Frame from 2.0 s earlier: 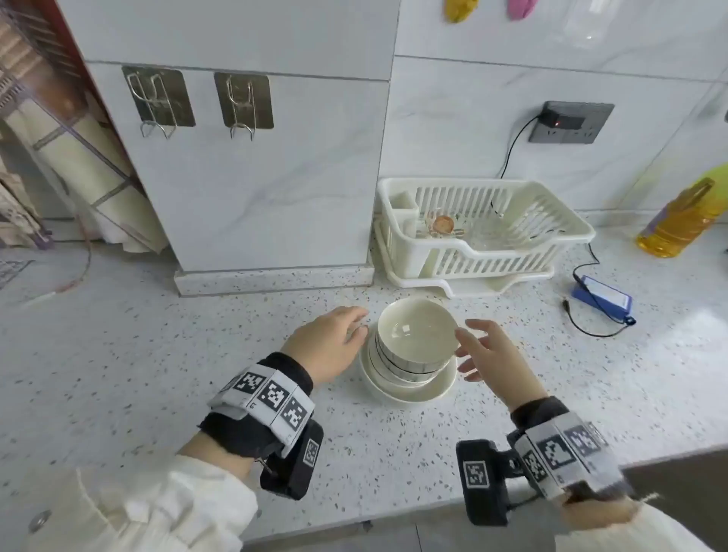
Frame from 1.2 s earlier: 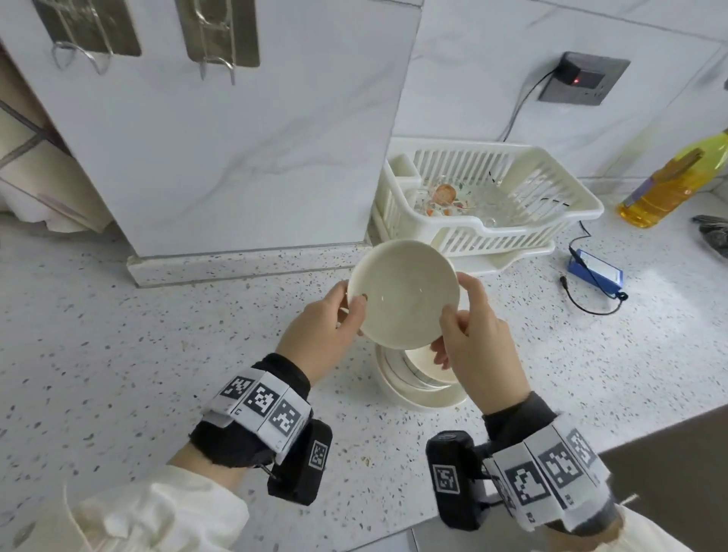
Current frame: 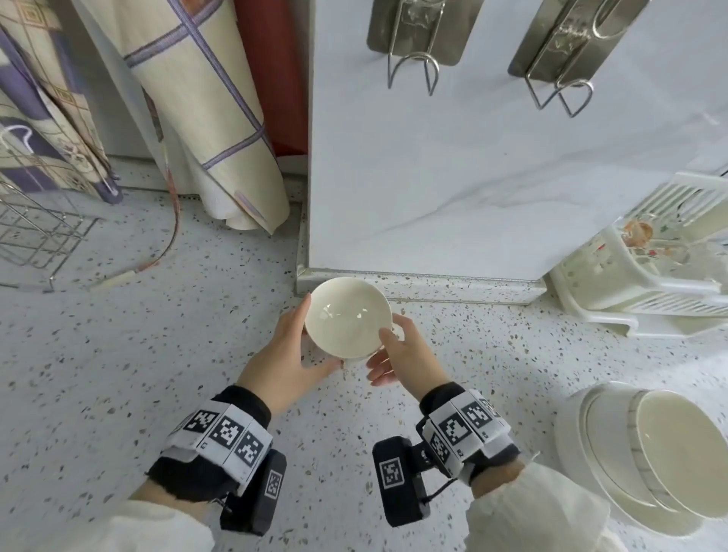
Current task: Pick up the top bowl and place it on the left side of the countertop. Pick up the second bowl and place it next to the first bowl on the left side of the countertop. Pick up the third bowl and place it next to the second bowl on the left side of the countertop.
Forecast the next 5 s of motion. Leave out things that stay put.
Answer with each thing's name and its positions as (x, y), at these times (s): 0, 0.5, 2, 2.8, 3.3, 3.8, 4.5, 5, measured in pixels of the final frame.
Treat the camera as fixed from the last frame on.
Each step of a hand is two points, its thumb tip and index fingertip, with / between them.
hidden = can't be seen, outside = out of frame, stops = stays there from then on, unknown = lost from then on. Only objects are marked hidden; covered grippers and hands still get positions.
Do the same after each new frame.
cream bowl with grid pattern: (348, 318) (354, 345) stops
cream bowl with grid pattern: (678, 453) (678, 453) (527, 372) (355, 308) (351, 309) stops
small white bowl: (618, 448) (618, 448) (618, 448) (618, 448) (618, 448) (618, 448) (629, 435) (652, 433)
left hand: (345, 359)/(310, 289) (398, 375)/(406, 347) (446, 413)/(451, 395) (321, 313)/(321, 291) (316, 322)/(308, 293) (450, 384)/(455, 357) (624, 433)/(598, 400) (620, 431)/(601, 401)
right hand: (381, 330)/(384, 311) (596, 385)/(573, 384) (586, 393)/(560, 361) (394, 321)/(387, 301) (390, 323)/(387, 306) (567, 400)/(543, 381) (714, 468)/(692, 447) outside/(712, 424)

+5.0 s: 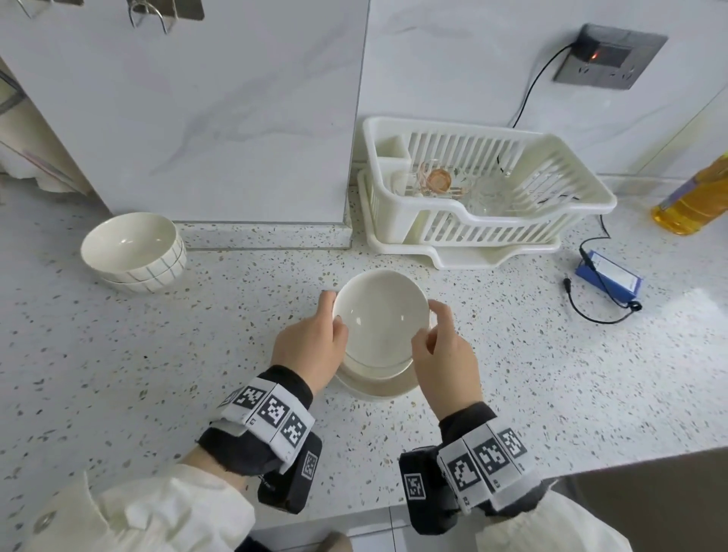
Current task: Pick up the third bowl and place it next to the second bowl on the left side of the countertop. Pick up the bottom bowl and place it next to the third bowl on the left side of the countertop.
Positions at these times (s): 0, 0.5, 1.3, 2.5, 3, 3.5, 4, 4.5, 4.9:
small white bowl: (381, 319) (252, 255) (235, 254) (229, 267) stops
small white bowl: (378, 371) (378, 371) (378, 371) (373, 338) (370, 340) (339, 291) (236, 240) stops
left hand: (338, 314)/(335, 295) (197, 252)/(213, 242) (145, 266)/(157, 261) (335, 338)/(338, 305) (340, 351)/(340, 308) (292, 295)/(293, 256) (191, 236)/(205, 228) (196, 242)/(211, 248) (199, 250)/(209, 260)
right hand: (421, 329)/(418, 302) (300, 280)/(305, 252) (261, 275)/(274, 260) (413, 342)/(416, 324) (415, 351)/(404, 312) (381, 292)/(373, 277) (277, 237)/(272, 230) (274, 237)/(272, 231) (274, 240)/(273, 236)

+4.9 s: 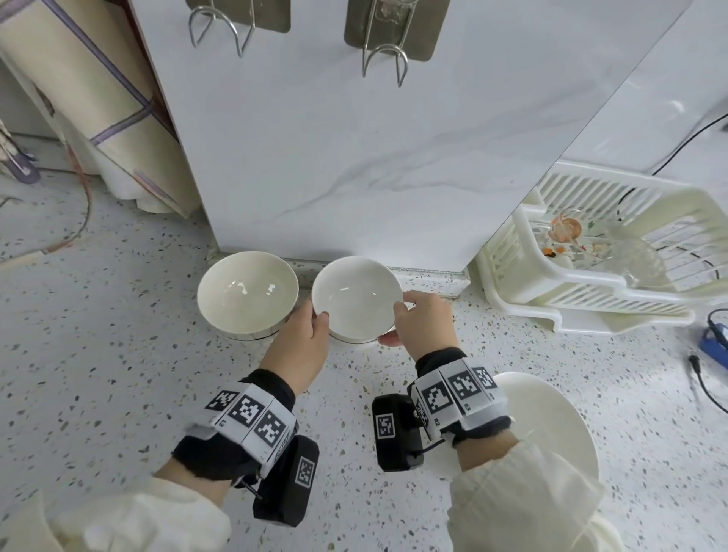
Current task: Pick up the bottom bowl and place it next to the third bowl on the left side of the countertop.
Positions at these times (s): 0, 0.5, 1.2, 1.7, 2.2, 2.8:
large white bowl: (539, 430) (539, 430) (528, 445) (479, 352) (467, 322) (471, 326)
left hand: (326, 309)/(328, 316) (364, 357)/(342, 310) (481, 441)/(462, 411) (449, 372)/(434, 344) (439, 337)/(424, 313) (430, 361)/(423, 345)
right hand: (406, 301)/(395, 290) (503, 359)/(480, 352) (581, 457)/(559, 441) (516, 376)/(501, 364) (503, 346)/(490, 338) (526, 366)/(508, 355)

